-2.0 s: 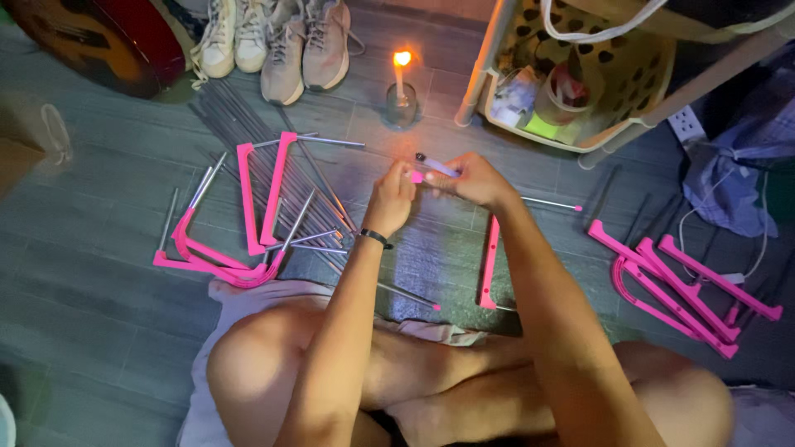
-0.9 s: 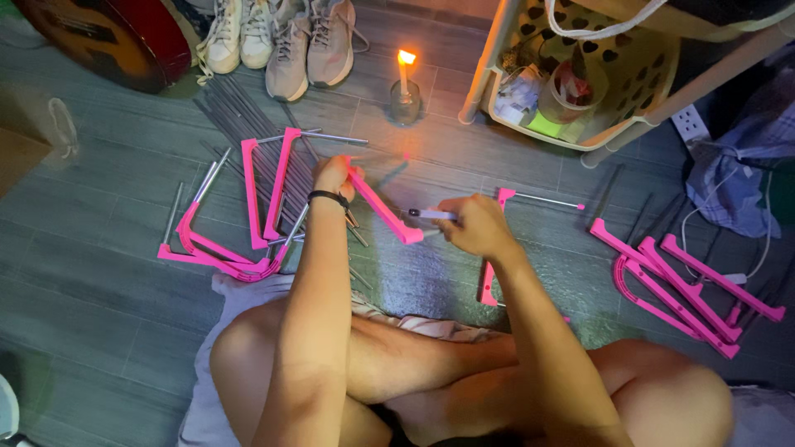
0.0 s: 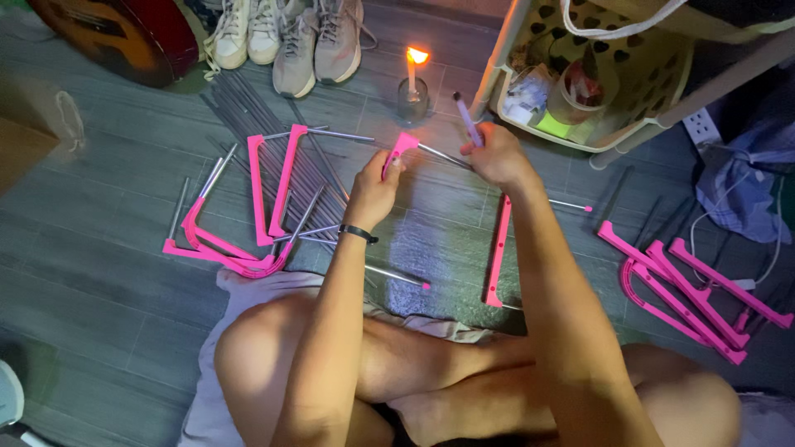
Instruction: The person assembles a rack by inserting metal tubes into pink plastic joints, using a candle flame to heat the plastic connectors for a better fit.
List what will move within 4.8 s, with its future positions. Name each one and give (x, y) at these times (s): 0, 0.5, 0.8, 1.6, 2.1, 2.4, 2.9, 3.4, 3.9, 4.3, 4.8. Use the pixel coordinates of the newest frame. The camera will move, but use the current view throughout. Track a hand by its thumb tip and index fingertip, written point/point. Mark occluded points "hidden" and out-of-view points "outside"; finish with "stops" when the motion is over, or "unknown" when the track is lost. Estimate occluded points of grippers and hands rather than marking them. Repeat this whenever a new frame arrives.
translucent glue stick with burnt tip: (468, 122) (434, 134) (427, 138) (435, 138) (449, 133) (438, 118) (428, 98) (430, 84) stops
pink plastic rack bracket with prongs: (395, 156) (404, 166) (348, 235) (341, 234) (369, 216) (401, 245) (404, 229) (390, 214) (389, 208) stops
short metal tube with pink cap: (446, 156) (435, 160) (424, 167) (421, 166) (453, 174) (427, 153) (411, 139) (401, 131) (403, 125) stops
left hand: (398, 159)/(399, 162) (407, 167)/(410, 178) (405, 151)/(399, 153) (401, 148)/(396, 155) (385, 151)/(381, 150) (426, 186)/(426, 181) (417, 166)/(412, 160) (403, 148)/(396, 146) (405, 143)/(398, 142) (406, 138)/(400, 136) (402, 138)/(397, 135)
right hand: (467, 148)/(473, 133) (443, 156)/(439, 150) (421, 166)/(422, 172) (418, 165)/(422, 170) (444, 157)/(434, 160) (425, 141)/(416, 137) (419, 128)/(412, 115) (433, 108)/(441, 107) stops

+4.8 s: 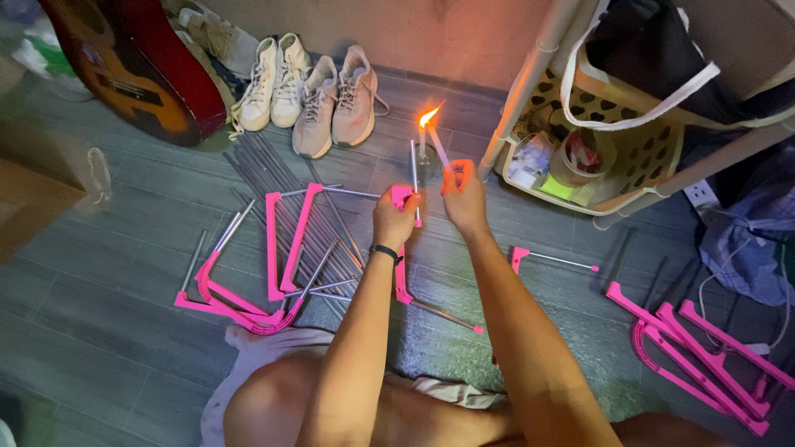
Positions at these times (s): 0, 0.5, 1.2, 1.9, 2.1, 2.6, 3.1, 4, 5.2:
translucent glue stick with burnt tip: (439, 148) (439, 147) (438, 144) (444, 152) (445, 169) (469, 191) (471, 193) (475, 189) (496, 206)
pink plastic rack bracket with prongs: (401, 258) (401, 260) (401, 259) (400, 263) (400, 267) (415, 285) (418, 286) (429, 282) (396, 273)
short metal tube with pink cap: (415, 181) (415, 183) (415, 184) (414, 187) (416, 191) (441, 206) (442, 208) (443, 211) (457, 219)
left hand: (416, 196)/(411, 193) (415, 197)/(410, 194) (415, 198)/(409, 196) (414, 201)/(409, 197) (415, 206)/(412, 198) (438, 222)/(433, 222) (436, 225)/(436, 226) (440, 225)/(448, 217) (411, 198)/(414, 208)
right hand: (447, 165)/(448, 168) (449, 163)/(446, 167) (449, 164)/(446, 167) (450, 171)/(455, 166) (457, 189)/(459, 180) (484, 212)/(484, 201) (486, 214)/(487, 204) (483, 211)/(482, 205) (474, 229)/(472, 226)

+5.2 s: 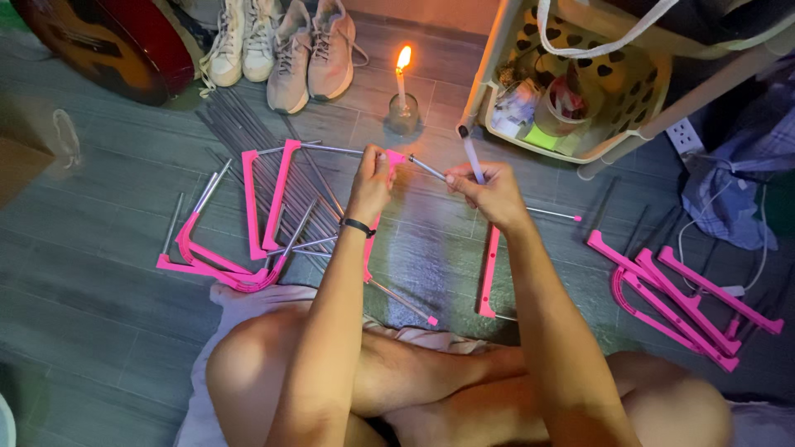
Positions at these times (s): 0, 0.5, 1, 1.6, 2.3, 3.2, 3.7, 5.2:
translucent glue stick with burnt tip: (472, 155) (463, 156) (457, 152) (455, 151) (502, 151) (502, 212) (502, 204) (486, 177)
pink plastic rack bracket with prongs: (374, 230) (397, 162) (398, 170) (370, 256) (370, 241) (386, 250) stops
short metal tube with pink cap: (431, 170) (427, 174) (426, 178) (428, 179) (430, 174) (442, 196) stops
left hand: (386, 152)/(389, 162) (389, 158)/(393, 158) (392, 164)/(392, 162) (395, 168)/(392, 170) (375, 170)/(384, 174) (396, 199)/(398, 190) (350, 198)/(351, 191) (420, 188)/(426, 175)
right hand: (450, 180)/(448, 177) (445, 181)/(442, 178) (441, 182)/(440, 182) (441, 185)/(438, 182) (490, 163)/(487, 163) (491, 231)/(506, 230) (490, 220)/(507, 221) (483, 198)/(480, 200)

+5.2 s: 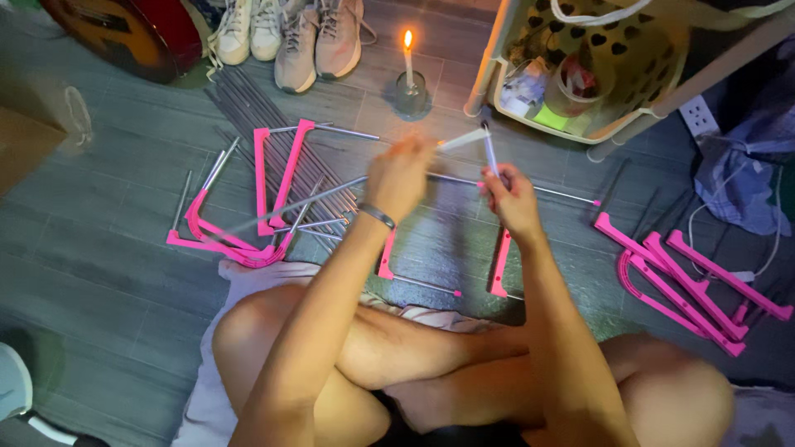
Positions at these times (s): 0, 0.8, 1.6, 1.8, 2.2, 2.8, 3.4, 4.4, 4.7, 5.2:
translucent glue stick with burnt tip: (489, 151) (424, 65) (415, 58) (415, 57) (418, 60) (417, 61) (417, 60) (413, 56) (414, 57) (437, 113)
long metal tube: (348, 185) (293, 199) (295, 200) (295, 200) (295, 200) (297, 203) (296, 202) (297, 201) (296, 201) (294, 189)
left hand: (421, 159)/(428, 146) (360, 143)/(361, 134) (362, 140)/(361, 130) (362, 142)/(361, 134) (361, 141)/(361, 132) (364, 142)/(362, 133) (364, 143)/(364, 135) (363, 139)/(360, 134) (363, 140)/(360, 134) (365, 139)/(368, 131)
right hand: (486, 173)/(483, 175) (425, 82)/(423, 81) (424, 76)/(417, 81) (423, 76)/(417, 79) (424, 76)/(419, 80) (424, 77)/(417, 82) (426, 79)/(418, 83) (421, 76)/(415, 78) (420, 76)/(415, 78) (451, 132)/(444, 125)

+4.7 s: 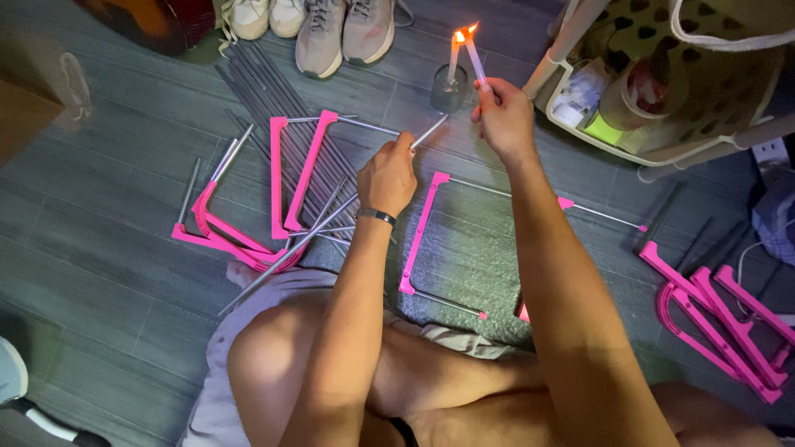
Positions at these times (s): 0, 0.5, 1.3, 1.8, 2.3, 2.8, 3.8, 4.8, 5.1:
translucent glue stick with burnt tip: (476, 61) (495, 127) (516, 148) (511, 154) (511, 154) (513, 155) (519, 151) (597, 159) (598, 178)
long metal tube: (333, 215) (332, 203) (347, 195) (349, 201) (352, 201) (360, 201) (372, 214) (387, 215) (391, 222)
left hand: (411, 152)/(407, 145) (414, 152)/(418, 143) (443, 158)/(447, 149) (441, 158)/(445, 150) (440, 159)/(446, 150) (438, 159)/(445, 150) (446, 153)/(444, 148) (469, 167)/(470, 164) (496, 201)/(495, 195)
right hand: (481, 83)/(472, 84) (508, 149)/(500, 141) (528, 167)/(527, 160) (525, 173)/(526, 165) (525, 172)/(526, 165) (528, 174)/(529, 165) (532, 168)/(533, 159) (590, 176)/(584, 179) (586, 195)/(591, 183)

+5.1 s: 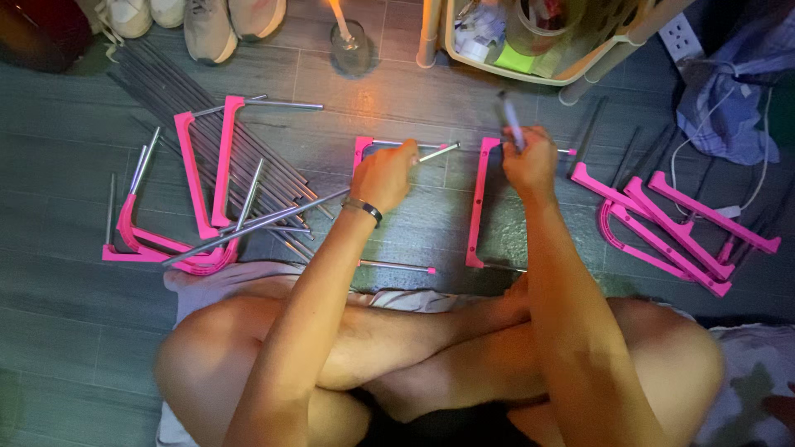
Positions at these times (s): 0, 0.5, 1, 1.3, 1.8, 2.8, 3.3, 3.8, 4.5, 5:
translucent glue stick with burnt tip: (512, 120) (502, 122) (574, 116) (622, 133) (605, 188) (573, 168) (582, 169) (586, 166) (596, 164) (587, 161)
long metal tube: (311, 205) (304, 213) (296, 210) (344, 195) (345, 194) (308, 171) (310, 166) (311, 162) (322, 149) (324, 152)
pink plastic rack bracket with prongs: (478, 202) (487, 194) (514, 184) (569, 197) (626, 214) (652, 211) (676, 228) (668, 204) (677, 193) (665, 192)
left hand: (411, 164)/(410, 157) (405, 166)/(404, 160) (384, 137)/(385, 130) (461, 159)/(460, 155) (482, 168)/(473, 165) (475, 156)/(471, 149) (474, 151)/(475, 147) (480, 147)/(480, 144) (482, 139)/(483, 137) (466, 137)/(472, 137)
right hand: (504, 140)/(506, 127) (508, 147)/(509, 132) (542, 152)/(552, 128) (571, 155)/(585, 133) (562, 175)/(586, 164) (536, 156)/(556, 145) (541, 158)/(560, 147) (539, 159)/(555, 149) (540, 154)/(560, 147) (531, 152)/(551, 143)

